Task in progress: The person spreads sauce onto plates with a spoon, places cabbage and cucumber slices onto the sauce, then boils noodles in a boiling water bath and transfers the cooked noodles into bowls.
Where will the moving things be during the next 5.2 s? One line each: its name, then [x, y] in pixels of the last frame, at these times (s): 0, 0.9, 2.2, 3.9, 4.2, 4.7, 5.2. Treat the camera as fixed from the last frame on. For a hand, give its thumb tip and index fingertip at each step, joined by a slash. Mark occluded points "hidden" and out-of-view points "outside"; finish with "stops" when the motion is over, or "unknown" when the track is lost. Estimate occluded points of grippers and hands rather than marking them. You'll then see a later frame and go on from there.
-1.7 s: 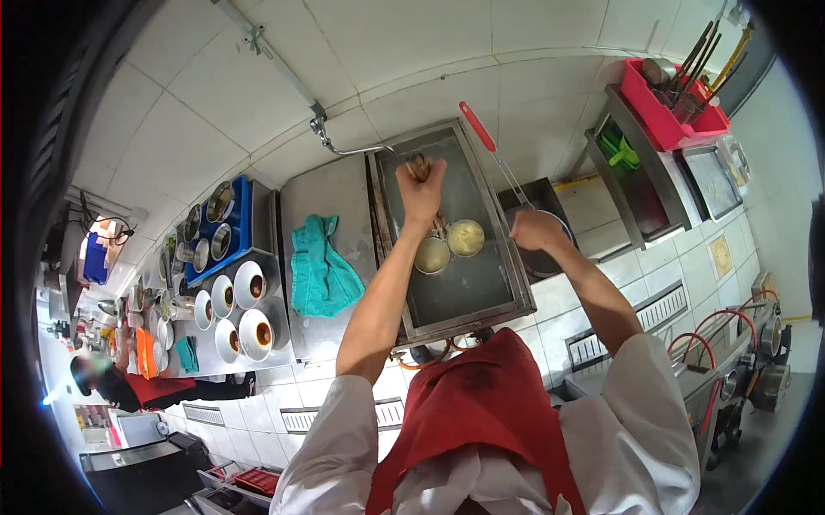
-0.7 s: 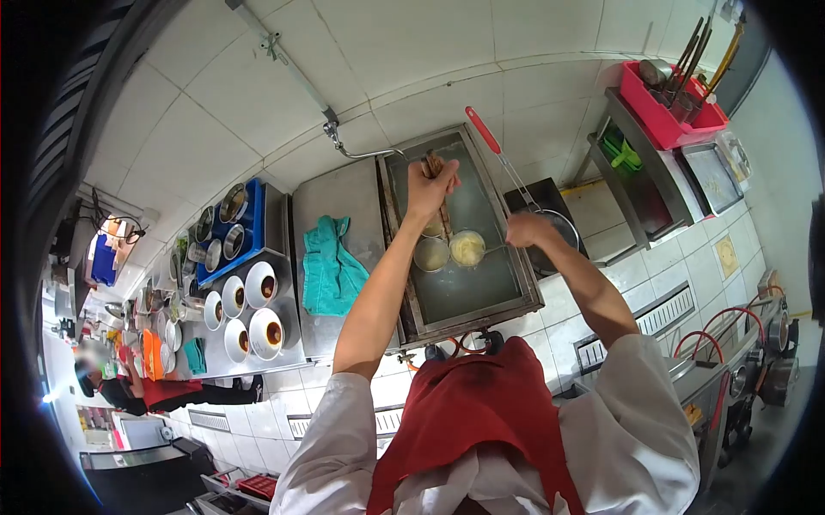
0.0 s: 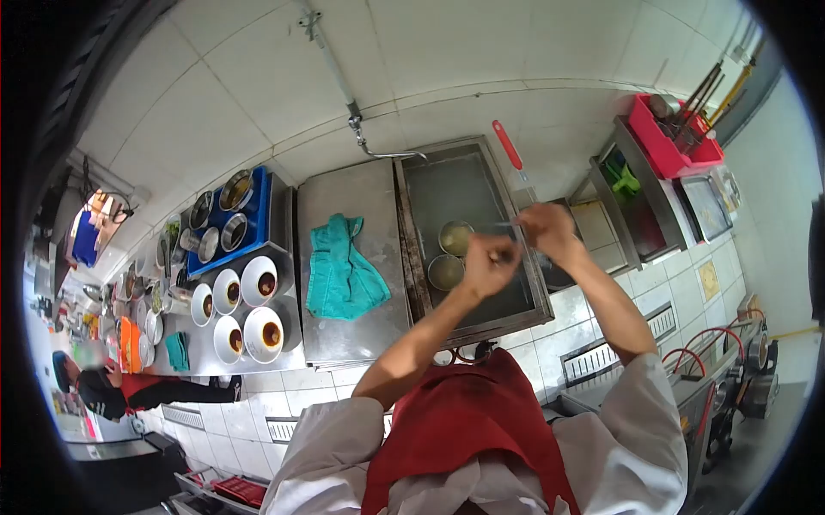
bunch of three wooden-handled noodle strainers: [460, 256] [523, 286] hidden [491, 266] [466, 259] [474, 253] [506, 256]
thin metal stirring utensil: [505, 224] hidden hidden [499, 265] [499, 265] [498, 247] [497, 230]
left hand: [521, 246]/[509, 258] [506, 221]/[490, 237] unknown
right hand: [528, 225]/[525, 225] [485, 234]/[485, 228] unknown

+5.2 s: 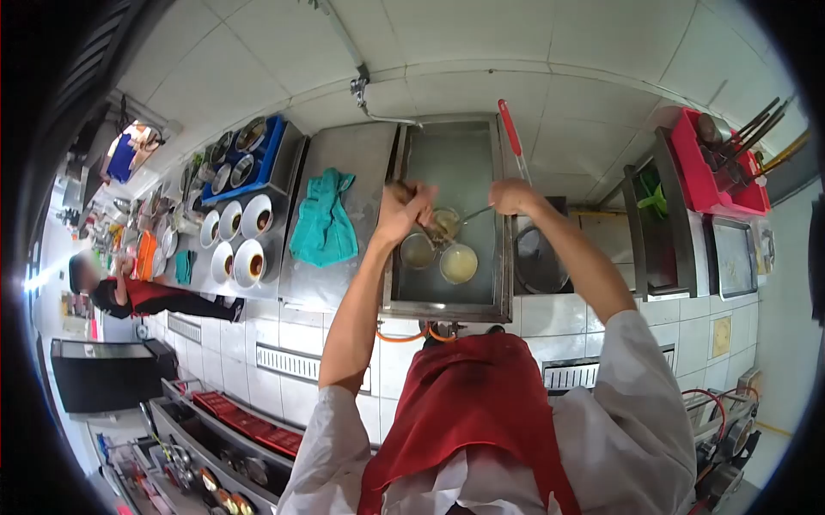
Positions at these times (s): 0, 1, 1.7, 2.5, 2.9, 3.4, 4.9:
bunch of three wooden-handled noodle strainers: [437, 241] [394, 236] [404, 242] [422, 244] [420, 243] [415, 245] [336, 336]
thin metal stirring utensil: [476, 214] [455, 275] hidden hidden [463, 250] hidden hidden
left hand: [433, 186]/[421, 208] [435, 179]/[425, 192] [437, 176]/[421, 198] [449, 175]/[434, 195] [444, 173]/[430, 193] [441, 178]/[423, 195] [306, 330]/[292, 311]
right hand: [506, 208]/[505, 207] [469, 276]/[470, 267] [468, 272]/[471, 267] [477, 256]/[480, 255] [510, 242]/[500, 244] [465, 272]/[466, 265] [466, 313]/[455, 300]

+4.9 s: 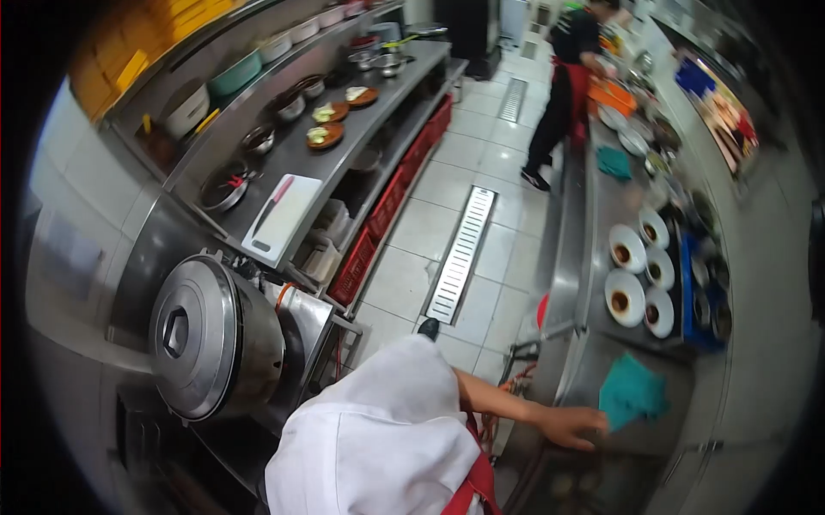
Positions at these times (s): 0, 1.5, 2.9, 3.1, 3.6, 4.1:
left hand: [586, 451]/[607, 438] [285, 29]/[283, 28] [351, 89]/[346, 87] [355, 85]/[350, 86] unknown
right hand: [512, 508]/[526, 501] [291, 29]/[289, 28] [353, 83]/[343, 82] [347, 36]/[341, 34] unknown

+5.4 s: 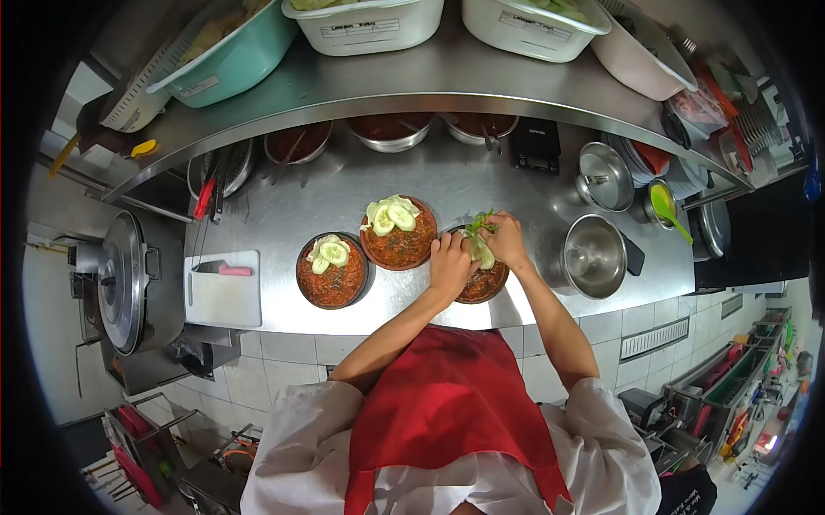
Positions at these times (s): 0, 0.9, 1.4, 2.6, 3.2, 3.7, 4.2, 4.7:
green basil sprig: hidden hidden hidden hidden [667, 28] [491, 175] [379, 204] [382, 207]
left hand: [476, 264]/[468, 247] [478, 263]/[472, 243] [490, 257]/[477, 242] [638, 39]/[631, 33] [664, 14]/[658, 15] [464, 178]/[456, 178] [405, 228]/[386, 211] [406, 227]/[388, 211]
right hand: [484, 229]/[487, 224] [478, 228]/[484, 222] [624, 159]/[617, 147] [656, 39]/[644, 19] [676, 28]/[667, 25] [493, 160]/[490, 151] [389, 193]/[380, 188] [388, 203]/[384, 197]

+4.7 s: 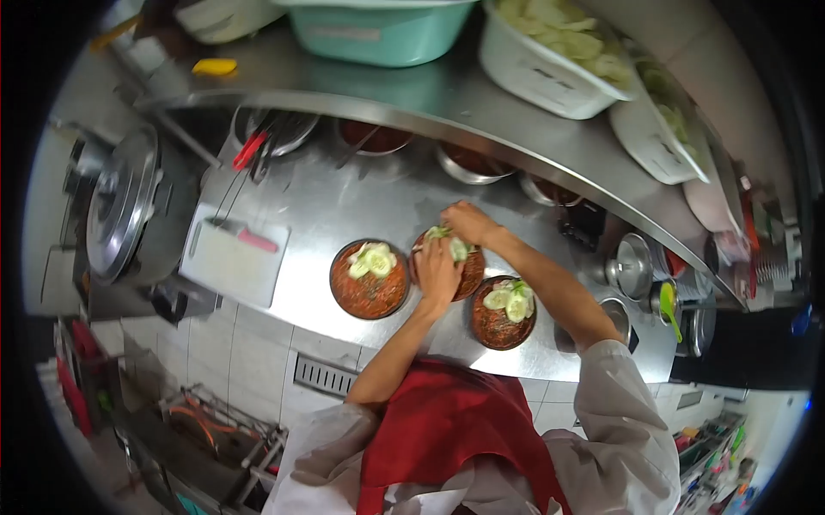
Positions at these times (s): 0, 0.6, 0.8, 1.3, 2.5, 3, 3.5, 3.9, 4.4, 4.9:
green basil sprig: hidden hidden hidden hidden [762, 179] [725, 256] [370, 231] [368, 235] [354, 243] hidden
red-handled wire tongs: [249, 152] [249, 152] [249, 152] [249, 152] [249, 152] [249, 152] [249, 152] [249, 152] [249, 152] [277, 151]
left hand: [460, 262]/[450, 242] [618, 264]/[624, 251] [729, 243]/[741, 235] [741, 181]/[731, 161] [760, 165]/[755, 154] [484, 268]/[484, 256] [373, 276]/[359, 260] [377, 277]/[363, 257] [369, 276]/[356, 257] [223, 360]/[220, 360]
right hand: [449, 232]/[446, 225] [734, 194]/[730, 178] [701, 185]/[696, 161] [744, 182]/[733, 176] [758, 195]/[753, 186] [717, 264]/[711, 249] [382, 238]/[385, 234] [377, 244]/[380, 238] [367, 240]/[373, 225] [262, 146]/[277, 143]

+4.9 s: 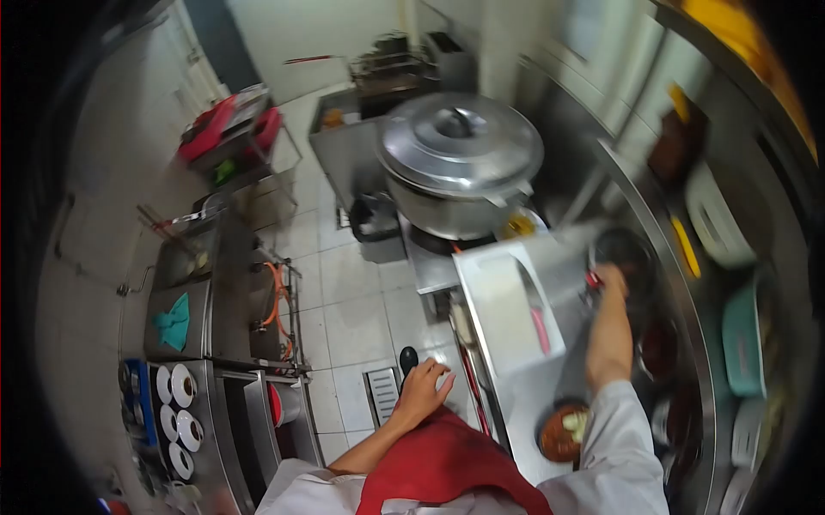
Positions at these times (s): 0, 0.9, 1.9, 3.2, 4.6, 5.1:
bunch of three wooden-handled noodle strainers: hidden [185, 228] [175, 243] stops

